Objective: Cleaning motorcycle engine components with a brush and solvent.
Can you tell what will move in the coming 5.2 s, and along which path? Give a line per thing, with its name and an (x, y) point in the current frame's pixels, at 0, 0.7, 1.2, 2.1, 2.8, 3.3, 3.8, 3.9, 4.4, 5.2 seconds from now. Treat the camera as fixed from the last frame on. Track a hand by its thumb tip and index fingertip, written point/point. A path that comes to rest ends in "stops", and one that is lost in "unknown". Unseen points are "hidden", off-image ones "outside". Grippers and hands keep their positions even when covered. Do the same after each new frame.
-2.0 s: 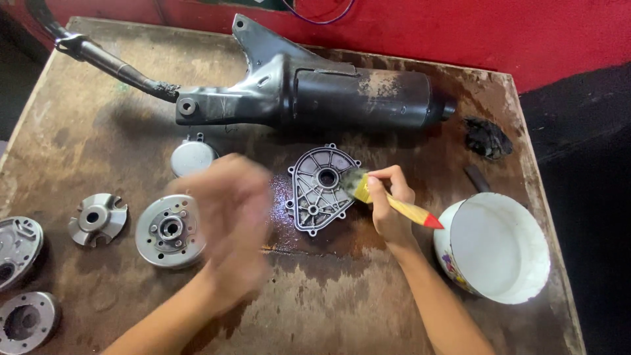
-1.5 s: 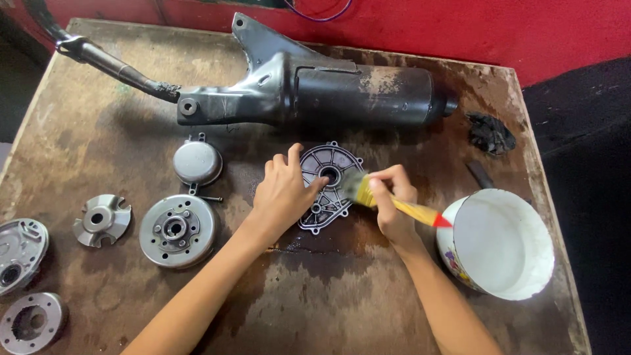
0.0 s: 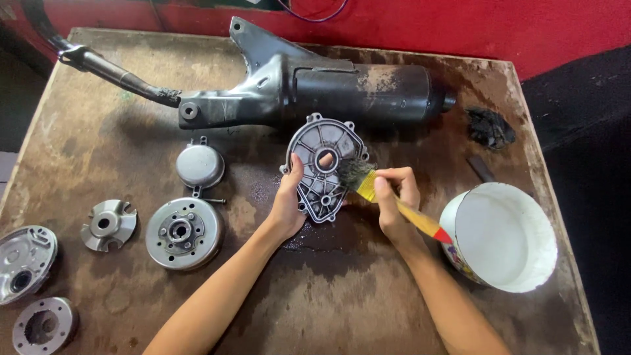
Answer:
paintbrush with red-tipped wooden handle: (395, 202) (392, 213) (391, 215) (394, 207) (391, 216) (394, 212) (394, 209) (403, 206) (450, 165) (371, 214)
silver teardrop-shaped gearbox cover: (324, 168) (322, 170) (325, 173) (324, 173) (324, 174) (324, 174) (327, 175) (330, 174) (235, 173) (289, 171)
left hand: (296, 156)/(328, 158) (279, 154)/(315, 148) (285, 154)/(322, 152) (284, 157)/(322, 155) (284, 156)/(322, 155) (284, 157)/(322, 156) (287, 157)/(325, 156) (290, 155)/(326, 154) (175, 164)/(219, 143) (237, 158)/(283, 153)
right hand: (381, 181)/(381, 176) (361, 198)/(363, 192) (365, 194)/(367, 189) (371, 189)/(373, 185) (368, 195)/(371, 190) (373, 187)/(377, 181) (379, 184)/(381, 179) (373, 191)/(373, 189) (409, 149)/(414, 151) (336, 193)/(335, 183)

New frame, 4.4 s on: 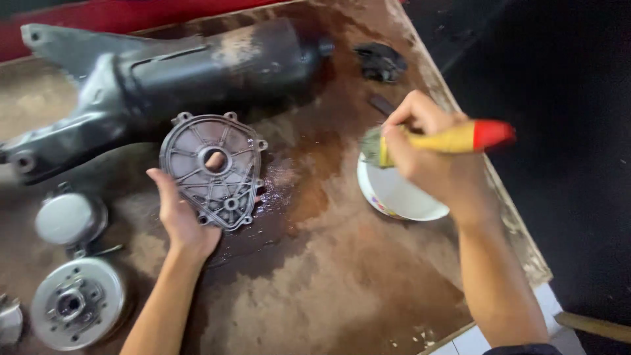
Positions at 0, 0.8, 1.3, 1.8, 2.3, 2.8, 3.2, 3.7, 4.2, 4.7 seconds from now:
paintbrush with red-tipped wooden handle: (434, 142) (353, 202) (355, 177) (351, 192) (361, 196) (379, 197) (380, 208) (382, 203) (381, 185) (383, 189)
silver teardrop-shaped gearbox cover: (214, 170) (272, 163) (315, 166) (320, 169) (317, 170) (308, 164) (304, 163) (308, 165) stops
left hand: (149, 166)/(196, 139) (215, 153)/(266, 143) (267, 154)/(312, 153) (268, 153)/(313, 152) (267, 155)/(314, 154) (258, 155)/(308, 149) (249, 151)/(301, 145) (256, 152)/(305, 148) stops
right hand: (389, 128)/(395, 130) (313, 182)/(313, 172) (318, 162)/(318, 158) (312, 182)/(316, 171) (337, 158)/(344, 150) (359, 169)/(366, 165) (348, 194)/(351, 193) (361, 178)/(366, 175) (370, 163)/(374, 158) (363, 174)/(368, 171)

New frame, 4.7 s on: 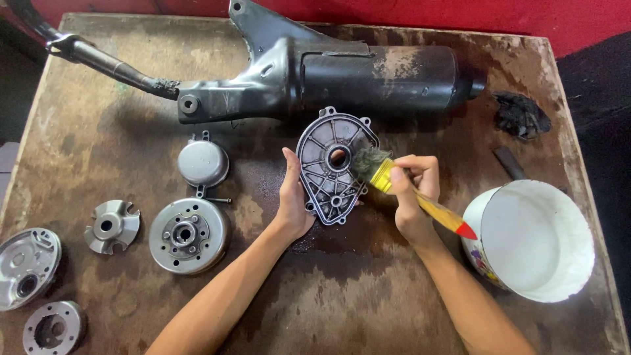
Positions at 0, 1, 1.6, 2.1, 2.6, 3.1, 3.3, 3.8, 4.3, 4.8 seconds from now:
paintbrush with red-tipped wooden handle: (412, 195) (410, 198) (412, 203) (408, 201) (417, 189) (414, 194) (410, 200) (411, 196) (412, 188) (399, 195)
right hand: (392, 178)/(397, 175) (397, 170)/(401, 166) (380, 183)/(386, 182) (391, 172)/(398, 169) (402, 166)/(405, 163) (386, 176)/(391, 176) (379, 186)/(386, 185) (398, 167)/(402, 163) (394, 168)/(396, 164) (367, 182)/(372, 180)

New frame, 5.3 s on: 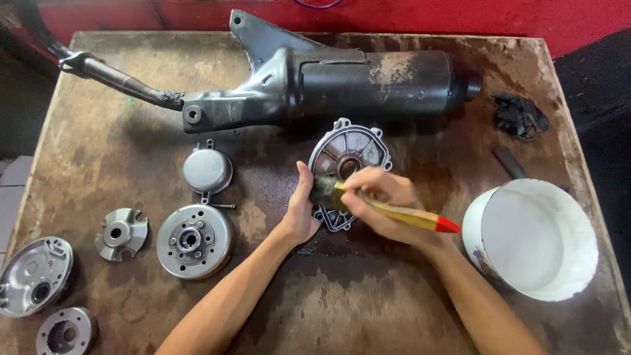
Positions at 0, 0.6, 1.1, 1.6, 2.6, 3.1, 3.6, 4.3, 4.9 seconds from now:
paintbrush with red-tipped wooden handle: (383, 208) (395, 209) (400, 211) (410, 192) (381, 218) (371, 226) (398, 191) (377, 222) (371, 230)
silver teardrop-shaped gearbox cover: (345, 175) (339, 173) (321, 164) (320, 163) (321, 173) (331, 186) (338, 190) (339, 191) (332, 185)
left hand: (298, 164)/(341, 166) (291, 162)/(333, 152) (269, 154)/(313, 144) (274, 154)/(311, 145) (268, 147)/(339, 141) (300, 154)/(347, 156) (315, 157)/(358, 164) (299, 156)/(359, 174) (297, 150)/(346, 158)
right hand: (354, 186)/(362, 177) (364, 196)/(370, 191) (380, 183)/(387, 182) (388, 175)/(388, 176) (355, 206)/(362, 197) (346, 198)/(354, 193) (366, 169)/(375, 159) (344, 204)/(348, 182) (339, 209)/(342, 194)

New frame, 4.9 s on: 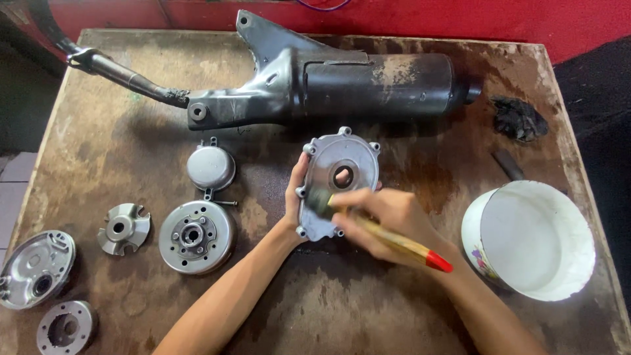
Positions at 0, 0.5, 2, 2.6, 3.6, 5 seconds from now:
paintbrush with red-tipped wooden handle: (375, 229) (374, 224) (403, 199) (408, 200) (407, 200) (394, 218)
silver teardrop-shaped gearbox cover: (336, 184) (339, 185) (325, 178) (334, 186) (343, 191) (343, 190)
left hand: (302, 149)/(350, 157) (306, 152)/(353, 153) (280, 156)/(334, 141) (294, 163)/(341, 151) (306, 166)/(354, 162) (302, 165)/(353, 165)
right hand: (343, 208)/(346, 193) (336, 220)/(337, 203) (372, 173)/(379, 157) (378, 170)/(388, 151) (368, 178)/(379, 157) (352, 205)/(357, 185)

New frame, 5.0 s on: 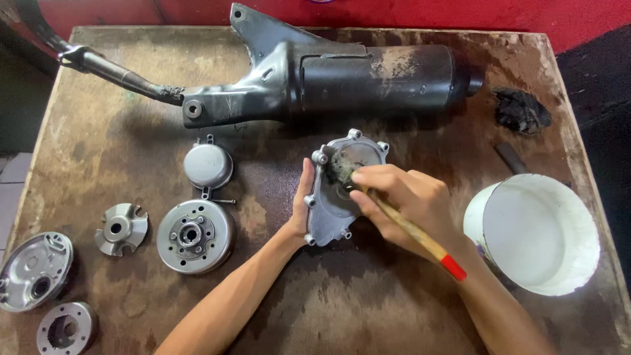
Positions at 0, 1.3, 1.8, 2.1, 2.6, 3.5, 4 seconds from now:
paintbrush with red-tipped wooden handle: (392, 215) (404, 203) (412, 196) (414, 195) (396, 211) (385, 223) (394, 215)
right hand: (350, 202)/(356, 182) (379, 168)/(386, 154) (371, 180)/(368, 170) (370, 175)/(370, 163) (350, 208)/(350, 195) (340, 229)/(338, 213) (362, 190)/(363, 175)

